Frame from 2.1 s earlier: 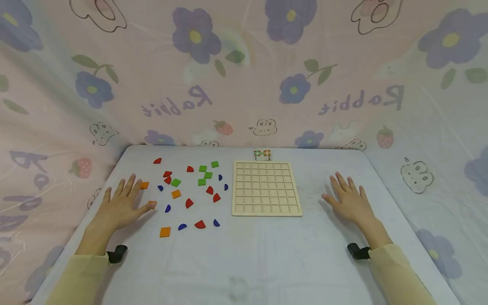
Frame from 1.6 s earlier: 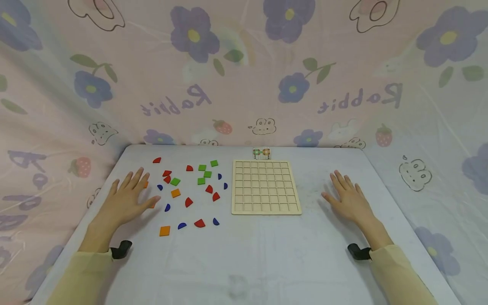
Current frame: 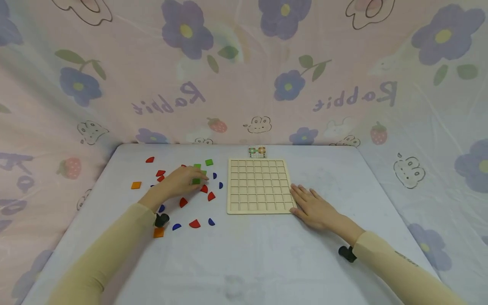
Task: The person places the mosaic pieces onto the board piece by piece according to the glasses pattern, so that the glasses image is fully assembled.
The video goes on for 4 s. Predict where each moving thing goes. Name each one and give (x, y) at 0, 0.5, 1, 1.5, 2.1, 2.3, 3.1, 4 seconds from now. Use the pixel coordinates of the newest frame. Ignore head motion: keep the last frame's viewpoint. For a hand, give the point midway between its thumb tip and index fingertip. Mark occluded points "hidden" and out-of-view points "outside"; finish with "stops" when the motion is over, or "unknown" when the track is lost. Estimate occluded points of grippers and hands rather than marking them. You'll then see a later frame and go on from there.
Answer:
red quarter-circle mosaic piece: (204, 190) (205, 190) (205, 189) (216, 178) (246, 165) (256, 163) (280, 167) (282, 170)
left hand: (206, 185) (205, 190) (205, 190) (216, 180) (247, 166) (257, 164) (282, 167) (283, 170)

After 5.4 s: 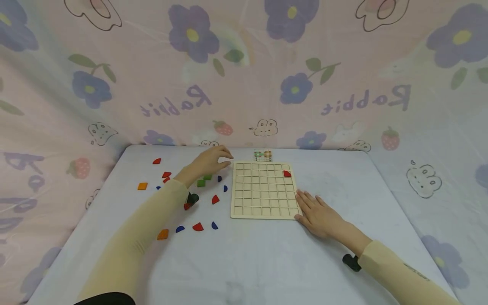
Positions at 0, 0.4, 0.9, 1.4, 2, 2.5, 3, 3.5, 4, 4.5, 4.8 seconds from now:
green square mosaic piece: (207, 176) (207, 176) (207, 176) (207, 176) (211, 174) (226, 171) (248, 170) (270, 170) (278, 167) (279, 173) (279, 173)
left hand: (233, 163) (207, 171) (207, 176) (207, 178) (211, 175) (226, 172) (249, 171) (270, 172) (279, 169) (281, 174) (281, 175)

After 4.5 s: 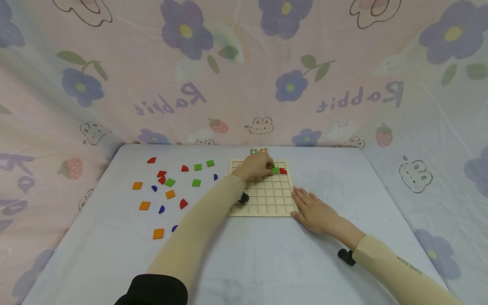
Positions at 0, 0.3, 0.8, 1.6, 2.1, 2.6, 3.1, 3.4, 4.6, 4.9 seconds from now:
red quarter-circle mosaic piece: (152, 160) (152, 160) (152, 160) (152, 160) (152, 160) (152, 160) (152, 160) (152, 160) (154, 161) (162, 156)
left hand: (277, 172) (277, 172) (276, 172) (259, 160) (217, 154) (175, 156) (154, 158) (153, 160) (155, 162) (162, 158)

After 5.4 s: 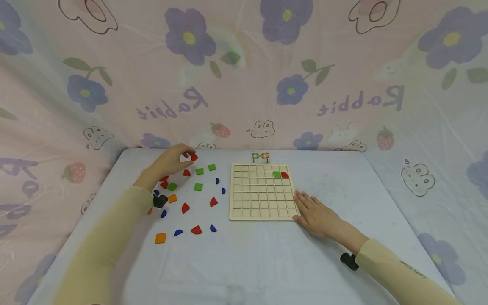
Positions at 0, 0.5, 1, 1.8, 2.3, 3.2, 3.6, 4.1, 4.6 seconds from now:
red quarter-circle mosaic piece: (194, 158) (229, 159) (255, 163) (268, 172) (270, 174) stops
left hand: (194, 158) (230, 160) (257, 164) (272, 172) (273, 175) (273, 175) (273, 175) (264, 166) (228, 158)

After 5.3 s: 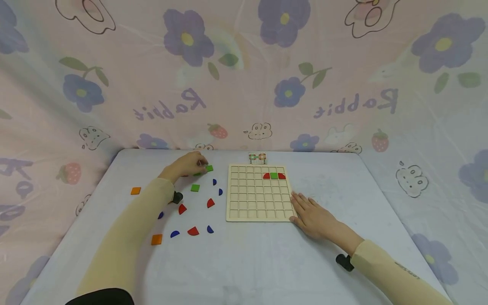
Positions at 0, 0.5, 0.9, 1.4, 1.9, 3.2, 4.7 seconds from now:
green square mosaic piece: (210, 168) (210, 169) (215, 168) (238, 168) (260, 175) (267, 183) (267, 182)
left hand: (208, 168) (209, 169) (215, 168) (237, 170) (260, 176) (268, 184) (214, 167)

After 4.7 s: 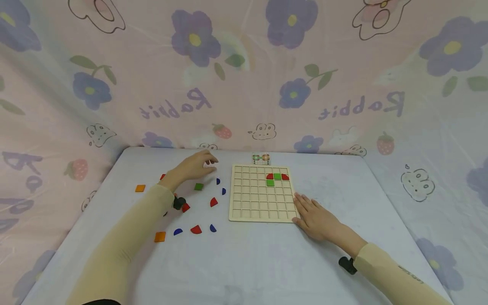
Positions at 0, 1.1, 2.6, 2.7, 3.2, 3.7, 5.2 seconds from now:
red quarter-circle mosaic piece: hidden (164, 182) (195, 174) (202, 174) (235, 177) (263, 185) (272, 191)
left hand: (218, 167) (165, 184) (196, 177) (203, 177) (237, 179) (265, 188) (274, 191)

